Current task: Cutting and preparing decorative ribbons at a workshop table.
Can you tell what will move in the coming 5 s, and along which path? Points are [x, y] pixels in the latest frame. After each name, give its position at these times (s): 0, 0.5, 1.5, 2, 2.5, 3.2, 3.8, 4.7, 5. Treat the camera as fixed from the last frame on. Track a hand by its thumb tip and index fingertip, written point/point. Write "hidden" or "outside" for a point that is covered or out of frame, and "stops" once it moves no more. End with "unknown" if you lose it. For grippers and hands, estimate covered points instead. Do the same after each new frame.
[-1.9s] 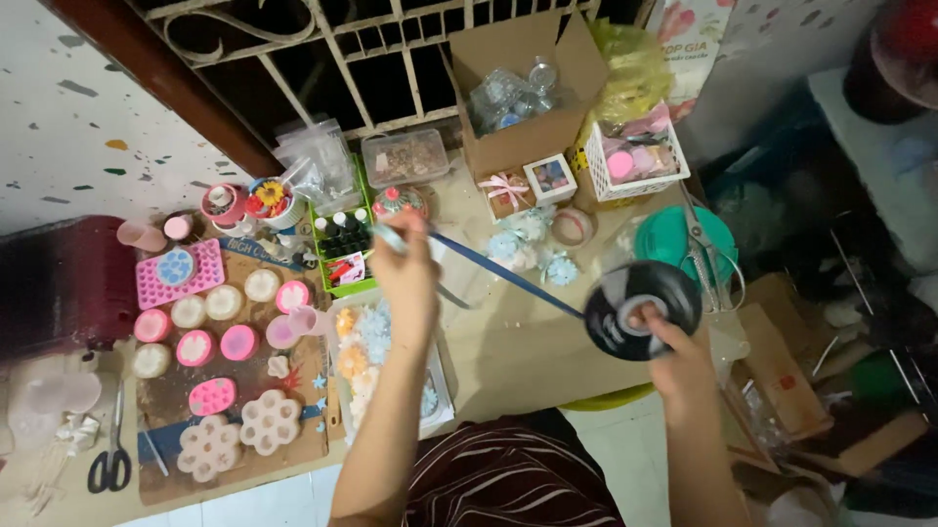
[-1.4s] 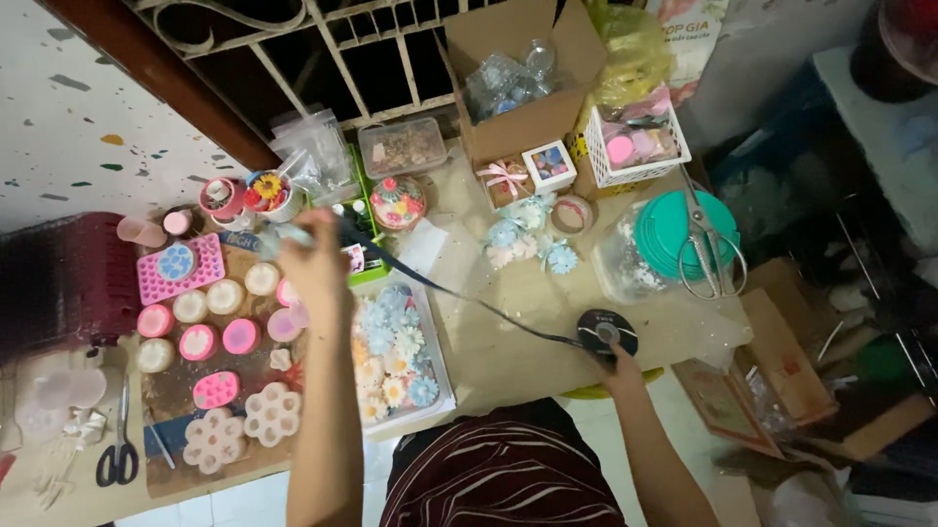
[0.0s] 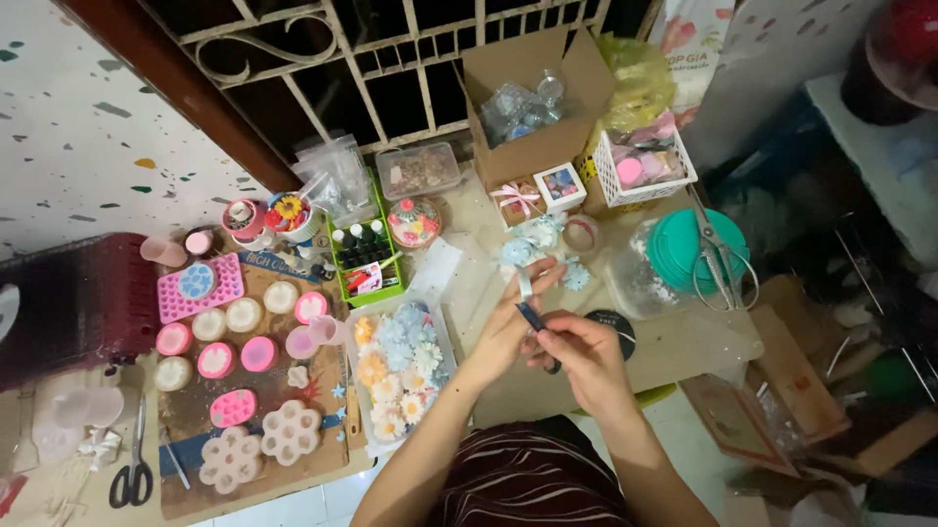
black-handled scissors: [135, 458] [135, 458] [135, 458] [135, 458] [135, 458] [135, 458] [155, 333] [430, 355] [521, 362]
light blue ribbon piece: [525, 285] [525, 322] [533, 318] [531, 315] [527, 295] [519, 273] [563, 340] [572, 316] [616, 310]
left hand: [528, 296]/[552, 274] [520, 300]/[520, 299] [538, 313]/[536, 315] [532, 285]/[528, 286] [483, 217]/[482, 231] [377, 217]/[370, 215] [155, 355]/[139, 347] unknown
right hand: [547, 335]/[536, 330] [574, 340]/[571, 336] [551, 332]/[557, 317] [543, 315]/[537, 302] [552, 317]/[540, 311] [551, 316]/[546, 313] [588, 366]/[588, 374] [591, 327]/[589, 329] [629, 324]/[629, 319]

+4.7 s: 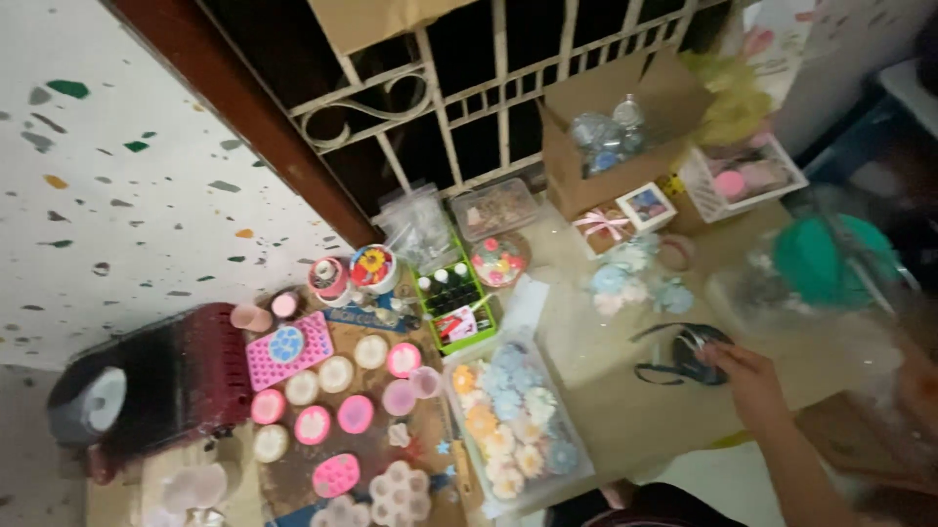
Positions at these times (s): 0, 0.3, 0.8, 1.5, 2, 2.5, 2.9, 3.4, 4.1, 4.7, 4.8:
black spool of navy ribbon: [703, 353] [703, 353] [703, 353] [703, 353] [703, 353] [703, 353] [703, 353] [674, 362] [727, 388] [806, 426] [806, 426]
black-handled scissors: [533, 378] [637, 389] [667, 373] [706, 415] stops
light blue ribbon piece: [683, 338] [743, 333] [741, 342] [743, 366] [737, 361] [717, 338] [788, 333] [741, 268] [671, 285] [734, 322] [734, 323]
right hand: [709, 351]/[704, 353] [761, 349]/[758, 343] [769, 363]/[757, 354] [761, 375]/[753, 370] [758, 372]/[743, 360] [741, 367]/[722, 361] [795, 369]/[777, 366] [736, 384]/[722, 378] [708, 409]/[717, 377] [761, 357]/[737, 347] [759, 362]/[735, 353]

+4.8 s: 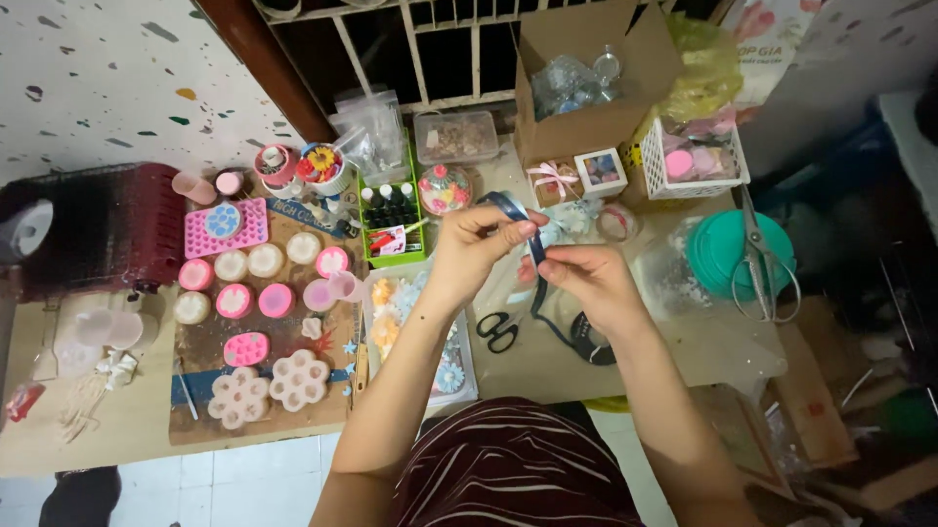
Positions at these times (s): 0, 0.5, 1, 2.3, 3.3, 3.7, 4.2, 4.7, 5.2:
light blue ribbon piece: [522, 227] [506, 229] [519, 208] [513, 199] [506, 194] [506, 194] [514, 223] [531, 304] [505, 240]
left hand: [529, 226]/[536, 221] [502, 195]/[508, 189] [529, 216]/[534, 210] [511, 177]/[513, 171] [499, 158]/[503, 157] [487, 151]/[478, 177] [481, 187]/[472, 189] [525, 270]/[536, 258] [509, 255]/[520, 234]
right hand: [544, 269]/[530, 260] [536, 288]/[529, 282] [541, 276]/[549, 266] [557, 272]/[548, 262] [557, 277]/[560, 272] [559, 273]/[554, 270] [558, 266]/[551, 273] [553, 280]/[555, 277] [494, 337]/[509, 342]

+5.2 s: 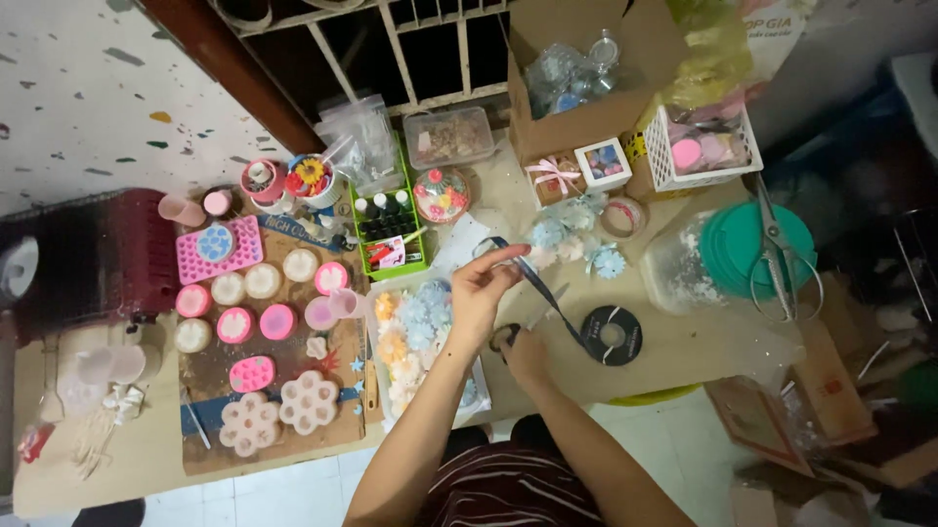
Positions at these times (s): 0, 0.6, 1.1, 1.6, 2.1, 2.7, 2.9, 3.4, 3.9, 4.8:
black-handled scissors: [525, 331] [569, 410] [559, 369] [566, 366] [567, 368] [568, 366] [571, 367] [575, 369] [577, 370] [537, 374]
light blue ribbon piece: [506, 256] [526, 259] [535, 266] [533, 267] [533, 270] [535, 270] [536, 270] [539, 272] [541, 273] [518, 288]
navy ribbon piece: hidden hidden hidden hidden hidden hidden hidden hidden [532, 268] [502, 285]
left hand: [511, 272]/[521, 249] [535, 263]/[533, 248] [537, 269]/[534, 251] [536, 269]/[532, 251] [535, 269]/[531, 253] [539, 271]/[535, 256] [539, 272]/[537, 257] [543, 272]/[540, 258] [542, 271]/[539, 257] [499, 267]/[499, 262]
right hand: [501, 341]/[517, 346] [563, 430]/[554, 422] [553, 402]/[550, 391] [559, 402]/[568, 390] [565, 402]/[570, 392] [568, 403]/[571, 395] [571, 403]/[574, 396] [574, 406]/[577, 403] [575, 404]/[583, 402] [546, 398]/[560, 381]

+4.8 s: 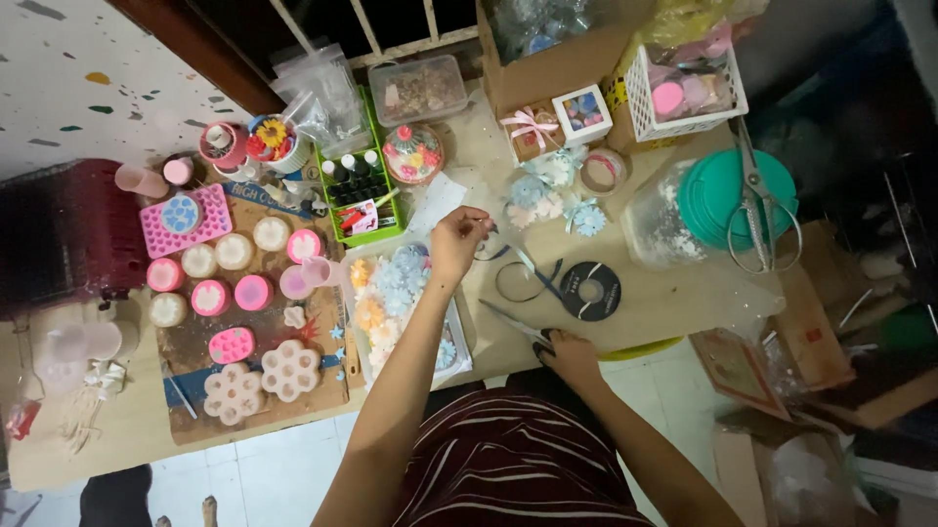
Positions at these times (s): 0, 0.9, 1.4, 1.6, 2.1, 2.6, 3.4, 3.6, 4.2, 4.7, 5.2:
black spool of navy ribbon: [589, 290] [589, 290] [589, 290] [589, 290] [597, 287] [540, 275] [547, 279] stops
light blue ribbon piece: [506, 244] [507, 198] hidden hidden hidden hidden hidden hidden hidden hidden hidden
navy ribbon piece: [490, 242] [498, 203] [485, 173] [481, 228] [481, 119] [529, 226] [543, 289] [548, 278] [542, 298] [541, 279] [525, 257]
left hand: [485, 222]/[486, 218] [492, 204]/[499, 193] [483, 177]/[481, 165] [472, 144]/[465, 138] [494, 111]/[477, 125] [531, 204]/[528, 209] [544, 254]/[551, 238] [550, 267]/[549, 246] [548, 278]/[552, 267] [542, 270]/[544, 258] [516, 225]/[514, 209]
right hand: [538, 353]/[551, 336] [577, 227]/[582, 234] [588, 225]/[592, 214] [606, 214]/[611, 209] [696, 171]/[716, 145] [536, 257]/[542, 250] [559, 290]/[563, 281] [554, 296]/[562, 287] [555, 292]/[565, 280] [547, 294]/[539, 280] [533, 283]/[539, 281]

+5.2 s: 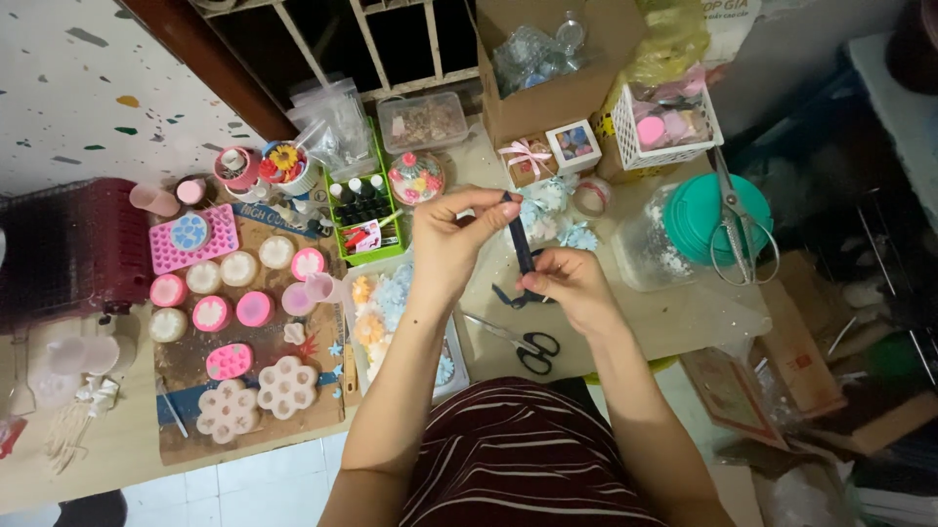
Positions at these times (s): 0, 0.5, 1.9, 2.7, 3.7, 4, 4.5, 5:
black-handled scissors: [517, 340] [517, 340] [517, 340] [517, 340] [553, 351] [532, 330] stops
navy ribbon piece: [520, 249] [513, 233] [466, 200] [494, 268] [477, 267] stops
left hand: [513, 212]/[511, 199] [505, 187]/[502, 178] [393, 104]/[392, 108] [519, 290]/[530, 273] [501, 265]/[505, 253] stops
right hand: [528, 280]/[533, 278] [527, 277]/[521, 274] [538, 290]/[532, 287] [538, 306]/[544, 296] [573, 365]/[554, 397] [542, 341]/[530, 374] [533, 348]/[530, 361] [533, 348]/[536, 360]

